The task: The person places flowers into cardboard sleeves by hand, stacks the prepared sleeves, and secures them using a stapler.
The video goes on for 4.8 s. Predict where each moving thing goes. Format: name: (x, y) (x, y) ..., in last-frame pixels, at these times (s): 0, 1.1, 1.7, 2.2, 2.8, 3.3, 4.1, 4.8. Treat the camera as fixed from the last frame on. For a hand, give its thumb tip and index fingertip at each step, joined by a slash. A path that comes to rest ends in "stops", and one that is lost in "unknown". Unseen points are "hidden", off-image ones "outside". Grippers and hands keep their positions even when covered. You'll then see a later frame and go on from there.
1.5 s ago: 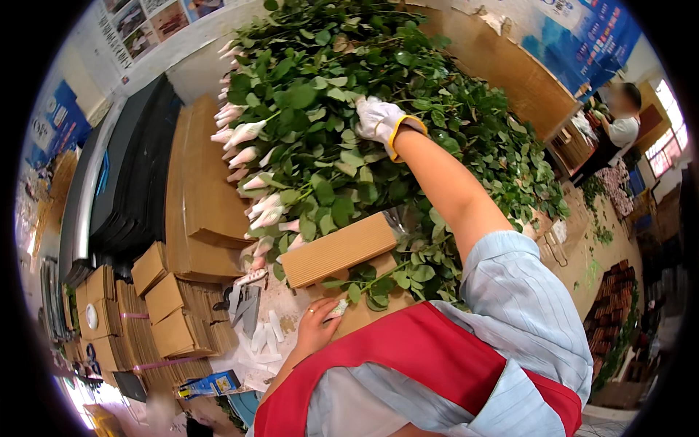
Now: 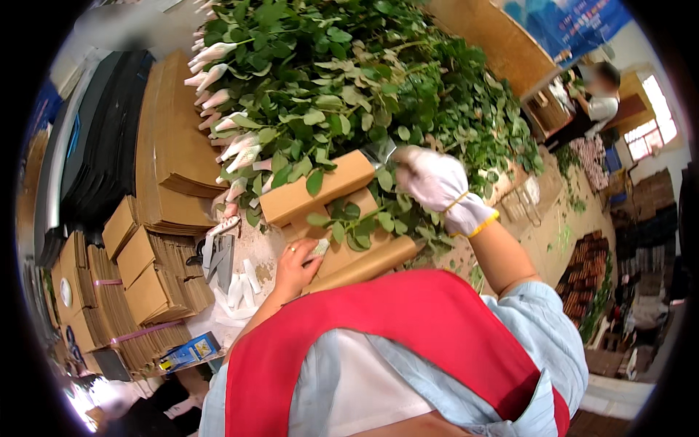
leafy pink rose: hidden (324, 85) (341, 51) (318, 88) (318, 88) (318, 88) hidden hidden
leafy pink rose: hidden hidden (292, 23) (292, 23) (319, 5) (328, 28) (373, 209) (375, 218)
left hand: (317, 259)/(313, 242) (328, 284)/(332, 268) (331, 284)/(332, 246) (325, 270)/(317, 246) (329, 279)/(326, 260) (324, 273)/(317, 252) (327, 273)/(319, 246) (329, 268)/(325, 243)
right hand: (407, 167)/(401, 156) (343, 39)/(342, 39) (389, 31)/(375, 28) (348, 34)/(352, 33) outside (352, 42)/(351, 37) (397, 211)/(401, 201) (388, 150)/(386, 146)

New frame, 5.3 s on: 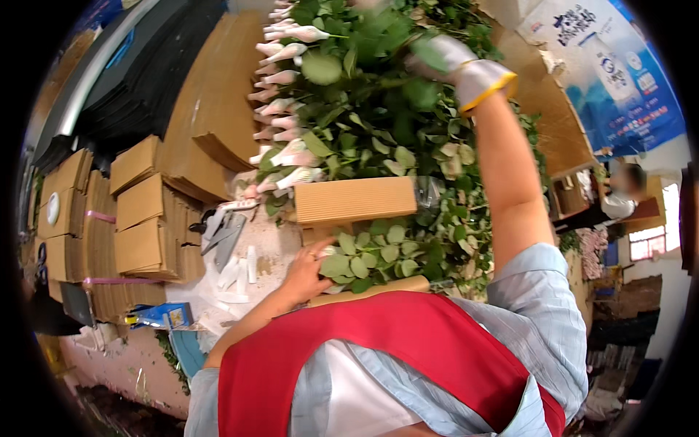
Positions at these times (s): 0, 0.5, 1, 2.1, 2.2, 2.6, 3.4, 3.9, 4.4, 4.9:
leafy pink rose: (399, 49) (514, 49) (406, 225) (387, 252) (387, 252) (387, 252) hidden hidden hidden hidden
leafy pink rose: hidden hidden (455, 158) (472, 210) (454, 215) (429, 196) (386, 261) hidden hidden hidden
bunch of white mesh bud sleeves: hidden hidden hidden hidden hidden hidden (331, 236) (333, 246) (255, 310) hidden
white mesh bud sleeve: hidden hidden (393, 128) (367, 140) (368, 167) (354, 154) (348, 266) stops
left hand: (334, 279)/(337, 258) (327, 270)/(332, 242) (327, 268)/(329, 239) (312, 247)/(322, 236) (310, 246)/(319, 236) (304, 246)/(317, 231) (334, 251)/(339, 239) (329, 240)/(319, 240) (240, 277)/(232, 262) (295, 285)/(280, 266)
right hand: (412, 62)/(423, 61) (592, 44)/(589, 36) (433, 212)/(417, 194) (471, 222)/(468, 208) (453, 232)/(459, 209) (441, 206)/(441, 198) (377, 263)/(373, 247) unknown

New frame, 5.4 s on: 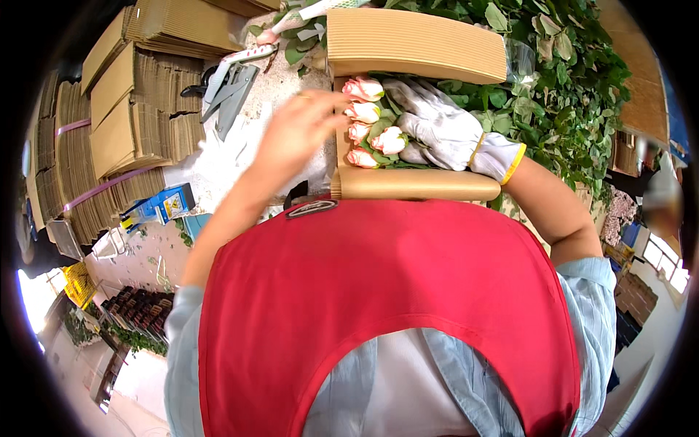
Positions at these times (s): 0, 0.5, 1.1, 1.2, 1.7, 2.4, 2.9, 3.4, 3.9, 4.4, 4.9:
corrugated cardboard sheet: hidden hidden hidden hidden hidden hidden (436, 209) (378, 139) (438, 117) stops
small cardboard strip: hidden hidden hidden hidden hidden hidden (119, 76) (119, 76) (102, 105) (491, 185) (403, 130)
leafy pink rose: (421, 144) (505, 74) (599, 125) (632, 130) hidden hidden hidden hidden hidden hidden hidden
left hand: (336, 125)/(334, 101) (373, 146)/(376, 114) (374, 129)/(381, 115) (377, 127)/(385, 110) (376, 130)/(379, 103) (314, 139)/(315, 125) (380, 141)/(387, 108) (343, 125)/(348, 106) (353, 69)/(347, 44) (350, 72)/(343, 77) (344, 75)/(339, 77)
right hand: (410, 150)/(408, 125) (469, 83)/(450, 45) (604, 119)/(605, 90) (630, 112)/(633, 91) (414, 95)/(396, 72) (502, 142)/(480, 108) (464, 232)/(469, 218) (395, 134)/(368, 89) (123, 126)/(97, 128) (545, 136)/(518, 101) (418, 111)/(435, 123)

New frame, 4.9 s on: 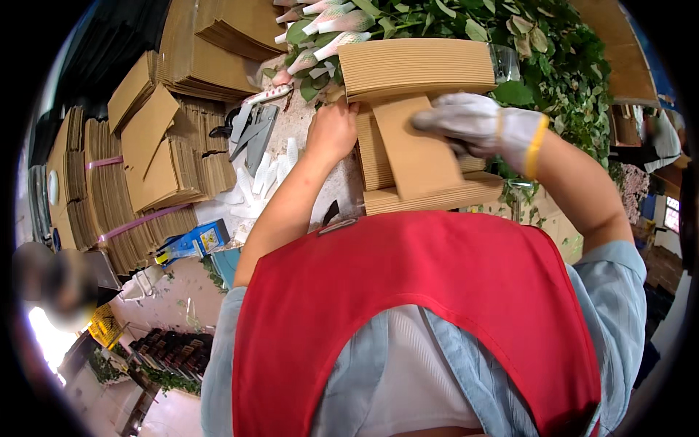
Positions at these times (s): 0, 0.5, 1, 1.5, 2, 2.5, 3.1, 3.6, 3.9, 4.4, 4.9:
small cardboard strip: (417, 147) (400, 147) (389, 162) (397, 126) stops
leafy pink rose: hidden hidden hidden hidden (454, 32) outside outside outside outside outside hidden
left hand: (355, 107)/(350, 109) (351, 109)/(345, 114) (366, 176)/(384, 108) (397, 180)/(387, 158) (390, 200)/(392, 173) (385, 190)/(388, 168) (396, 193)/(397, 171) (386, 190)/(388, 167) (381, 184)/(384, 166) (388, 188)/(388, 171) (376, 189)/(387, 177)
right hand: (426, 128)/(443, 137) (407, 129)/(414, 130) (412, 150)/(413, 145) (513, 112)/(511, 105) (487, 45)/(480, 26) outside outside outside outside unknown

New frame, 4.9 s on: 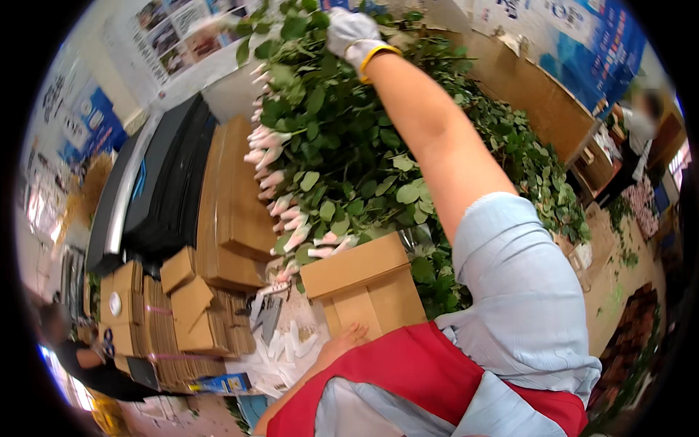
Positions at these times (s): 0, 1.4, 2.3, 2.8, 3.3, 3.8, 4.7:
leafy pink rose: hidden (376, 164) (415, 322) (403, 323) stops
leafy pink rose: hidden hidden (397, 210) (395, 188) (369, 211) (430, 114) (400, 177)
left hand: (359, 354)/(368, 343) (363, 354)/(362, 340) (355, 344)/(362, 333) (346, 354)/(354, 340) (356, 353)/(358, 337) stops
right hand: (328, 38)/(323, 28) (373, 170)/(365, 154) (437, 304)/(435, 293) (425, 176)/(423, 169) (400, 204)/(392, 191) (481, 100)/(468, 85) (507, 171)/(497, 156)

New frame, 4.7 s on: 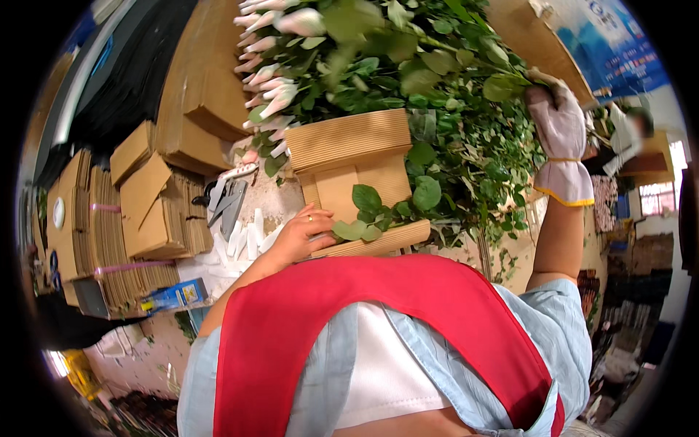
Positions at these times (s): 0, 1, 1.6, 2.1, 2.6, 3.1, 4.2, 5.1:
leafy pink rose: (437, 55) (381, 212) (398, 209) (398, 209) (398, 209) hidden hidden hidden
leafy pink rose: hidden hidden hidden (356, 64) (374, 37) (415, 170) (398, 174) (397, 194)
left hand: (333, 244)/(336, 227) (311, 248)/(319, 215) (316, 247)/(325, 232) (317, 248)/(319, 218) (322, 243)/(324, 210) (333, 235)/(333, 208) (330, 227)/(335, 200) (317, 214)/(320, 182)
right hand: (536, 92)/(529, 76) (418, 195)/(413, 175) (453, 197)/(440, 177) (389, 53)/(383, 48) (393, 39)/(393, 32) (473, 154)/(454, 129) (363, 187)/(353, 171) (337, 45)/(335, 22)

